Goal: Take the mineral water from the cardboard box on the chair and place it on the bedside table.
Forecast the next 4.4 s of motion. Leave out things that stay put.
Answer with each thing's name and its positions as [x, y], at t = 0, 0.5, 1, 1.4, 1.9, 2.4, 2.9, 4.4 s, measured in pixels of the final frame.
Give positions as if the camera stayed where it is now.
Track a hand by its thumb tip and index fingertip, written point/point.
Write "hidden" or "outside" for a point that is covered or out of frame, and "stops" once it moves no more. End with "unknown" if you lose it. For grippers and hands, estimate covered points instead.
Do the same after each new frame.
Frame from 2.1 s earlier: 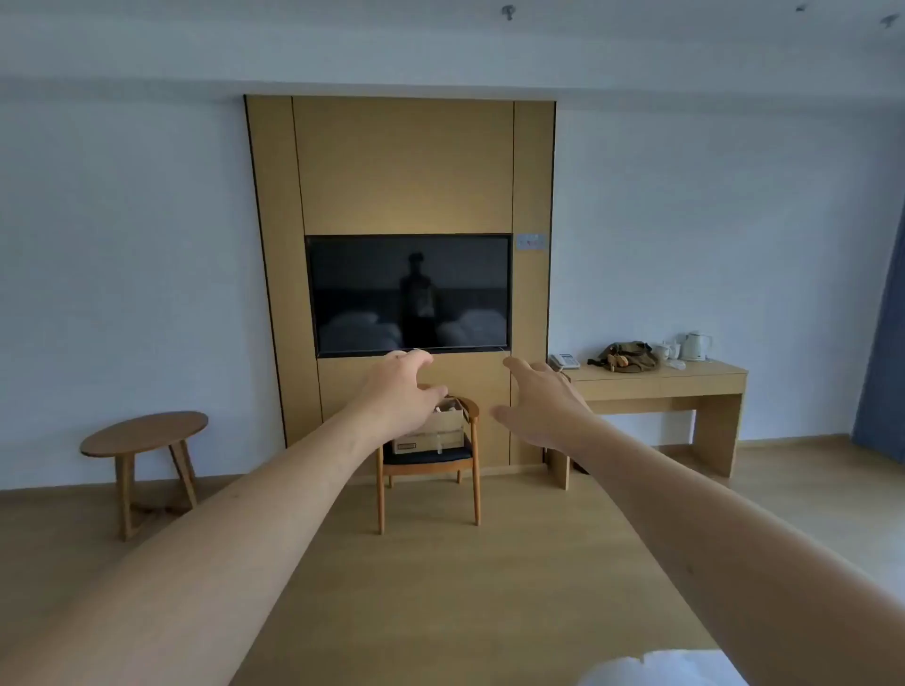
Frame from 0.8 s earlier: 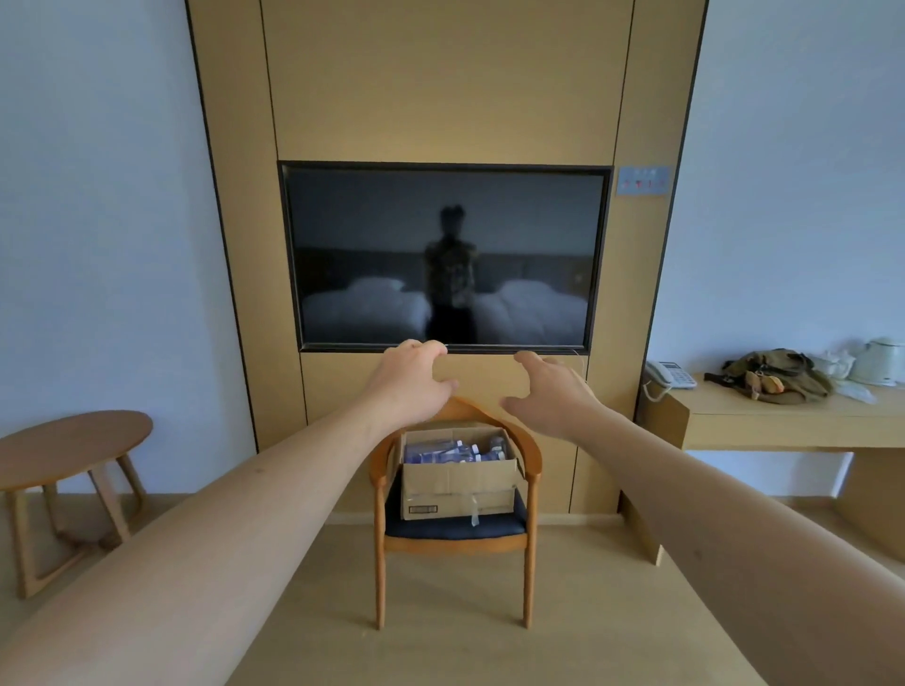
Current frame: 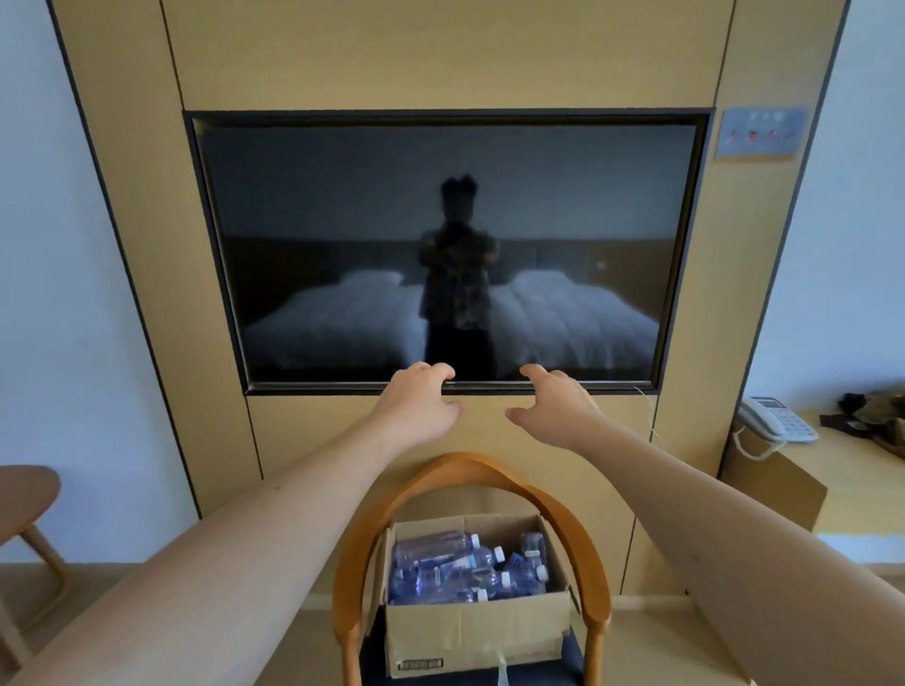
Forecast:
clear water bottle with white cap: [458, 581] [458, 581] [458, 581] [458, 581] [458, 581] [464, 583] [462, 577] [573, 422]
clear water bottle with white cap: [518, 579] [518, 579] [518, 579] [518, 579] [518, 579] [521, 585] [525, 588] [613, 435]
left hand: [459, 402]/[451, 372] [459, 394]/[450, 379] [455, 445]/[448, 439] [455, 515]/[450, 514] [445, 584]/[451, 571] [447, 591]/[461, 571] [445, 586]/[463, 567] [594, 423]/[589, 427]
right hand: [507, 405]/[524, 360] [485, 405]/[496, 381] [473, 452]/[481, 439] [473, 514]/[478, 509] [505, 575]/[501, 550] [512, 586]/[499, 546] [509, 585]/[512, 573] [592, 412]/[606, 434]

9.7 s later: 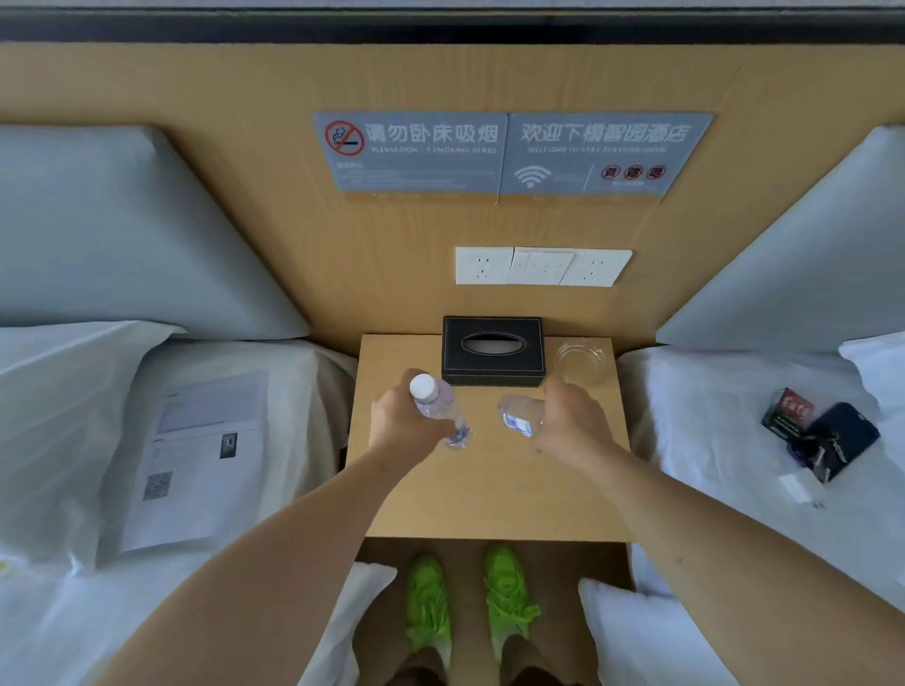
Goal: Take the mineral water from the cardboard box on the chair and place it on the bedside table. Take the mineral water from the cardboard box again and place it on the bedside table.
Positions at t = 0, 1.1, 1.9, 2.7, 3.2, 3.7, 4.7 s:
clear water bottle with white cap: [440, 412] [460, 393] [460, 397] [460, 397] hidden hidden hidden
clear water bottle with white cap: [530, 417] [489, 390] [486, 393] [486, 393] hidden hidden hidden
left hand: [449, 419]/[435, 389] [454, 395]/[460, 364] [476, 343]/[466, 284] outside unknown
right hand: [537, 441]/[544, 403] [487, 390]/[490, 363] [520, 349]/[520, 305] outside unknown

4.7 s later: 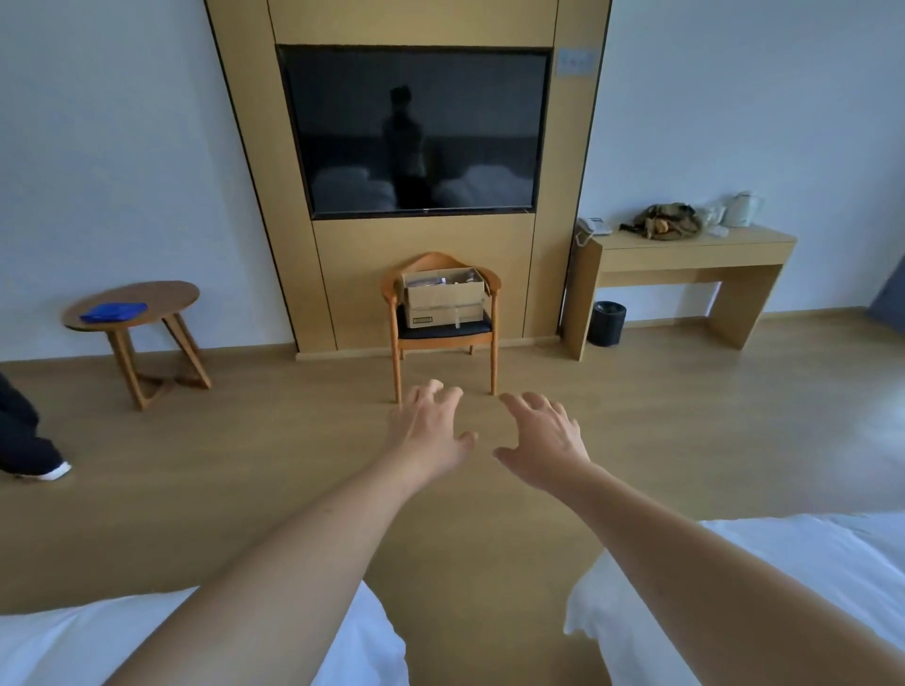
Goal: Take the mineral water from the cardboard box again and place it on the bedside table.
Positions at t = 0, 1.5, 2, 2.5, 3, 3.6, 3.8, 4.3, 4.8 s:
left hand: [476, 429]/[458, 390] [429, 253]/[424, 245] [432, 246]/[428, 242] [438, 257]/[435, 254] [441, 272]/[439, 271] [442, 289]/[444, 284] [440, 289]/[444, 286] [441, 287]/[444, 285] [443, 271]/[440, 271]
right hand: [496, 448]/[502, 391] [437, 262]/[441, 251] [440, 254]/[443, 247] [446, 263]/[450, 261] [451, 274]/[454, 274] [468, 288]/[464, 290] [471, 290]/[464, 291] [468, 291]/[464, 292] [467, 274]/[467, 276]

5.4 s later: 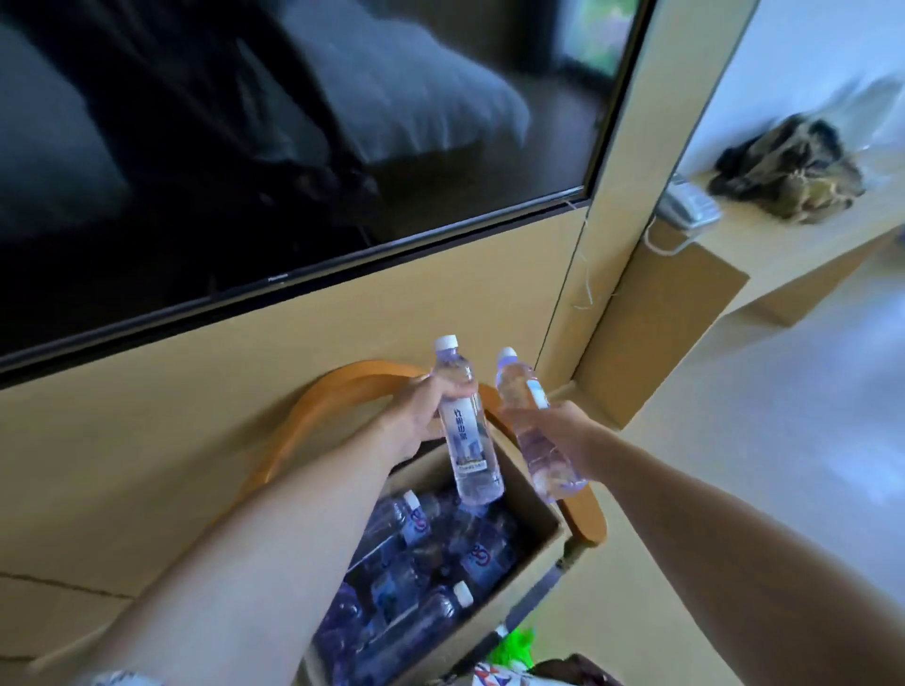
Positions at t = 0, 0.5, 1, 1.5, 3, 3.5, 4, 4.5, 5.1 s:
clear water bottle with white cap: [465, 423] [679, 474] outside hidden hidden hidden hidden hidden hidden
clear water bottle with white cap: [537, 427] [790, 516] outside hidden hidden hidden hidden hidden hidden
left hand: [475, 395]/[470, 388] [728, 413]/[728, 439] outside unknown
right hand: [497, 418]/[518, 436] [749, 486]/[758, 494] outside unknown

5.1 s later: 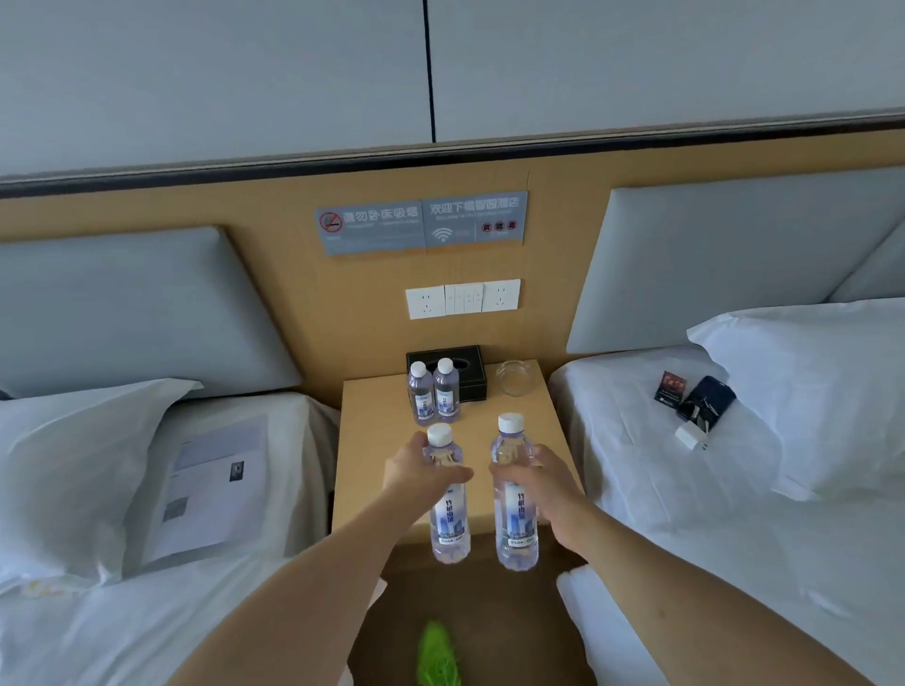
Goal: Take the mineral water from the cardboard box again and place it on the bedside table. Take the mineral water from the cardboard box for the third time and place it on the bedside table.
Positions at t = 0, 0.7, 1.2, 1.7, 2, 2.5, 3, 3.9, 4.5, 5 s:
clear water bottle with white cap: [447, 495] [425, 407] [434, 392] [435, 389] [435, 391] [433, 392] [441, 385] hidden hidden hidden
clear water bottle with white cap: [515, 494] [485, 405] [481, 387] [473, 383] [471, 381] [471, 386] [471, 386] hidden hidden hidden
left hand: [473, 472]/[445, 449] [439, 426]/[424, 400] [443, 406]/[427, 389] [442, 400]/[426, 390] [441, 405]/[426, 390] [444, 405]/[423, 389] [439, 358]/[425, 340] [651, 295]/[657, 252] outside unknown
right hand: [487, 467]/[505, 455] [472, 410]/[487, 396] [472, 396]/[480, 381] [465, 393]/[471, 375] [459, 387]/[467, 373] [468, 405]/[482, 391] [466, 363]/[480, 343] [662, 354]/[721, 319] unknown

